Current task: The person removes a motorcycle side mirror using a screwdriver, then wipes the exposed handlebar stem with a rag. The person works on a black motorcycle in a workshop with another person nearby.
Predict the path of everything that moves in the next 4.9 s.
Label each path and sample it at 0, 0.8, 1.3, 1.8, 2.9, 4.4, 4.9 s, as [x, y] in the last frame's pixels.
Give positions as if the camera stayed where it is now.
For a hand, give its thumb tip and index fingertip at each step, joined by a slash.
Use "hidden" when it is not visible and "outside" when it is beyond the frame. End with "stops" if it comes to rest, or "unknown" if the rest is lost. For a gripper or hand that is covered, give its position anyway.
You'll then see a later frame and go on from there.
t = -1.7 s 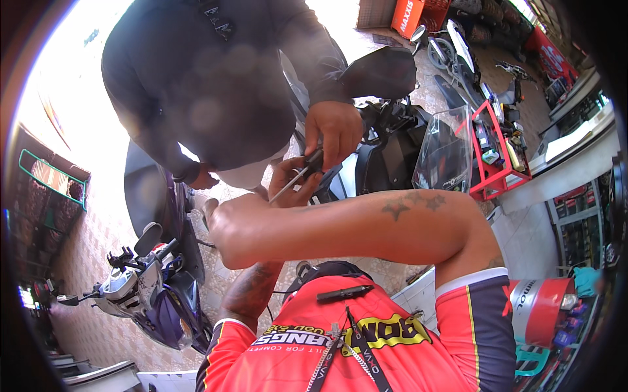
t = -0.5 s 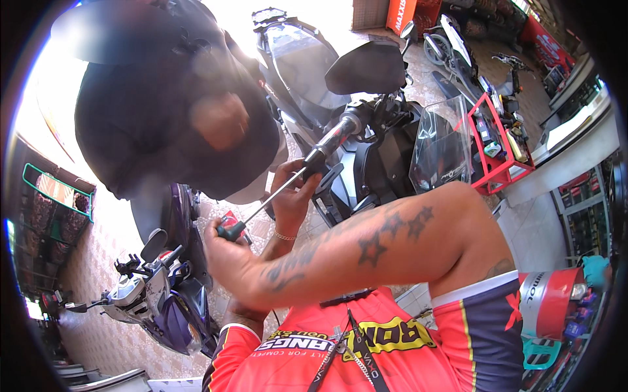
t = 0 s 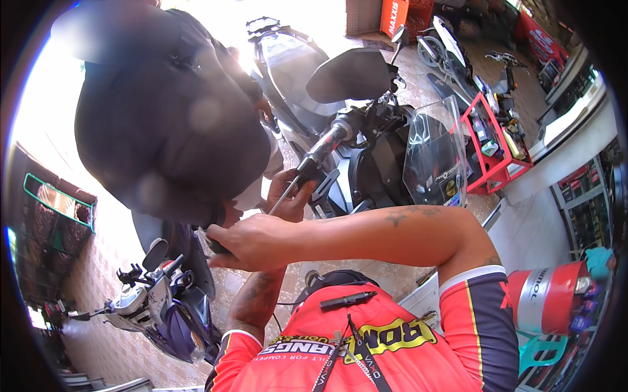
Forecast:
long screwdriver with green-black handle: [273, 210] [270, 215] [253, 218] [268, 214] [259, 211] [260, 211] [269, 215]
right hand: [221, 271]/[225, 248] [247, 289]/[233, 270] [234, 252]/[230, 239] [231, 276]/[228, 259] [237, 269]/[225, 248] [232, 271]/[215, 236] [231, 276]/[225, 256]

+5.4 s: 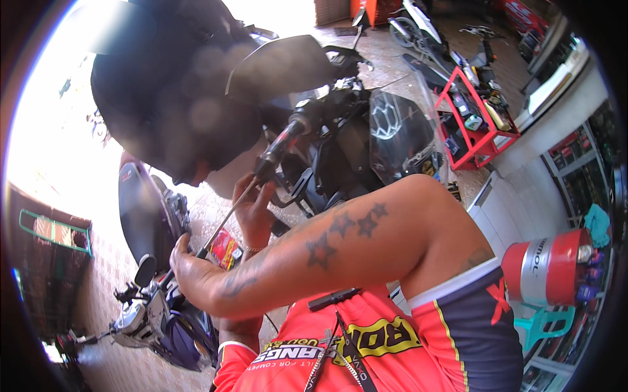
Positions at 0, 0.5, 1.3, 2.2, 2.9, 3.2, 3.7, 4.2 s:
long screwdriver with green-black handle: [218, 231] [219, 217] [218, 217] [232, 222] [234, 237] [263, 271] [442, 307] [523, 275]
black bar-end mirror mount: [265, 171] [256, 172] [251, 173] [263, 171] [276, 188] [305, 215] [402, 262] [495, 249]
left hand: [271, 185]/[259, 174] [262, 185]/[252, 175] [270, 181]/[258, 172] [269, 184]/[258, 175] [278, 202]/[267, 188] [306, 233]/[295, 206] [402, 277]/[398, 254] [494, 255]/[494, 243]
right hand: [209, 287]/[191, 269] [195, 280]/[183, 250] [182, 273]/[181, 260] [210, 289]/[207, 264] [221, 294]/[216, 288] [246, 333]/[235, 325] [424, 360]/[430, 358] [512, 284]/[523, 280]

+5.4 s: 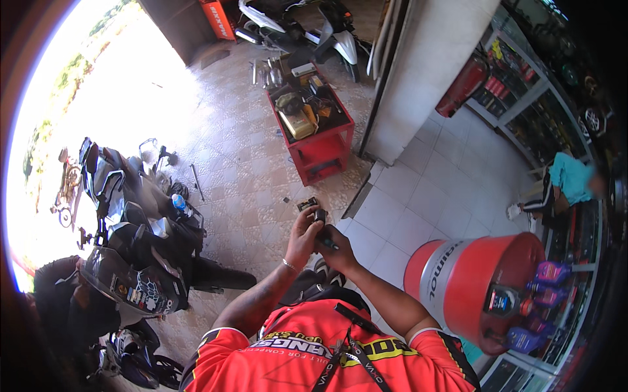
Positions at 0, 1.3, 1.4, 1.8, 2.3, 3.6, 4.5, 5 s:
long screwdriver with green-black handle: [327, 238] [331, 119] [328, 112] hidden hidden hidden hidden hidden
black bar-end mirror mount: [320, 216] [307, 108] [305, 103] hidden hidden hidden hidden hidden
olive-grey rag: [289, 102] [289, 102] [289, 102] [283, 105] [240, 75] [135, 355] [94, 324] [89, 312]
left hand: [318, 222]/[319, 208] [313, 238]/[292, 257] [317, 242]/[297, 263] [316, 260]/[299, 280] [289, 292]/[277, 305] [169, 370]/[164, 375] [114, 329]/[109, 322] [107, 315]/[103, 306]
right hand: [312, 242]/[317, 237] [313, 105]/[315, 104] [309, 99]/[312, 97] [290, 107]/[288, 102] [251, 35]/[250, 30] [141, 377]/[138, 382] [102, 328]/[99, 322] [97, 318]/[98, 315]

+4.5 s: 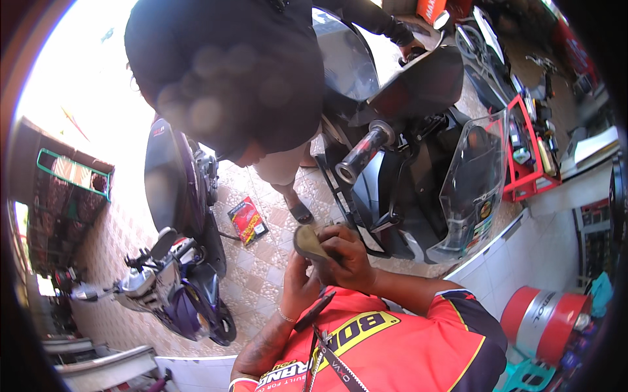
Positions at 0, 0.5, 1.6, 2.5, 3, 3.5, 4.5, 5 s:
olive-grey rag: [311, 247] [313, 215] [393, 120] [413, 143] [401, 134] [402, 132] [400, 130] [393, 123]
left hand: [322, 268]/[317, 247] [317, 230]/[318, 207] [350, 149]/[358, 124] [372, 144]/[379, 129] [374, 148]/[380, 133] [374, 147]/[380, 131] [376, 149]/[382, 134] [378, 143]/[383, 128]
right hand: [319, 262]/[319, 245] [318, 233]/[321, 225] [383, 130]/[403, 133] [394, 126]/[396, 133] [393, 134]/[394, 137] [396, 129]/[402, 123] [402, 133]/[399, 138] [390, 128]/[401, 124]

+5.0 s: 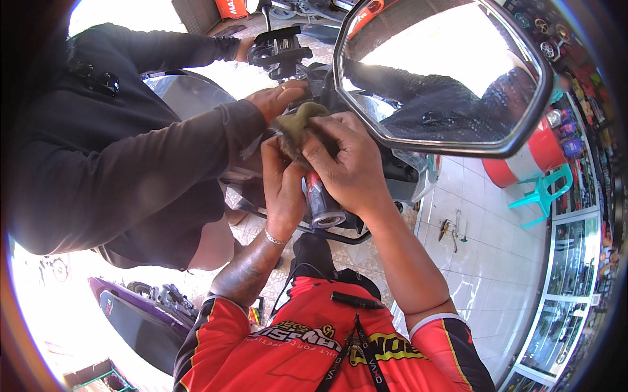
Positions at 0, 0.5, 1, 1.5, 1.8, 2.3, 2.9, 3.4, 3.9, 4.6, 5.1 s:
olive-grey rag: [299, 127] [302, 130] [300, 131] [301, 130] [339, 120] [383, 205] [369, 217] [362, 232] [350, 268] [408, 252] [353, 209]
left hand: [300, 160]/[291, 140] [299, 161]/[291, 141] [301, 165]/[296, 146] [299, 161]/[294, 144] [307, 156]/[296, 144] [309, 154]/[298, 140] [313, 156]/[300, 142] [313, 161]/[298, 142] stops
right hand: [306, 136]/[310, 122] [318, 138]/[323, 129] [321, 133]/[321, 131] [322, 135]/[322, 127] [370, 129]/[371, 115] [409, 235]/[403, 192] [384, 214]/[398, 180] [369, 251]/[368, 211] [411, 270]/[385, 239] [350, 253]/[358, 199] [364, 222]/[359, 195]

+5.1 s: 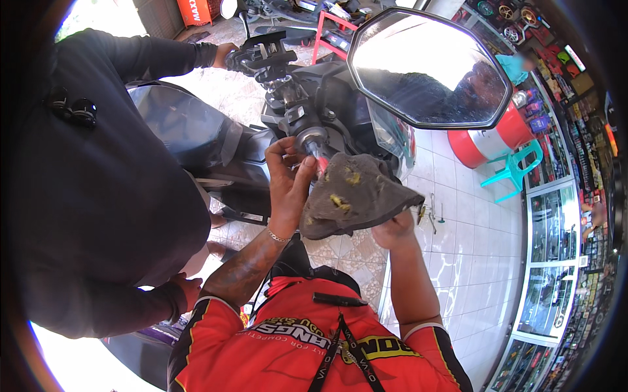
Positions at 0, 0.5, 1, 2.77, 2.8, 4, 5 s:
olive-grey rag: [353, 196] [353, 178] [334, 166] [327, 172] [327, 167] [351, 179] [347, 192]
right hand: [364, 206]/[357, 182] [341, 164]/[354, 139] [321, 176]/[317, 155] [314, 177]/[313, 149] [313, 176]/[312, 148] [361, 174]/[343, 157] [347, 179]/[336, 167]

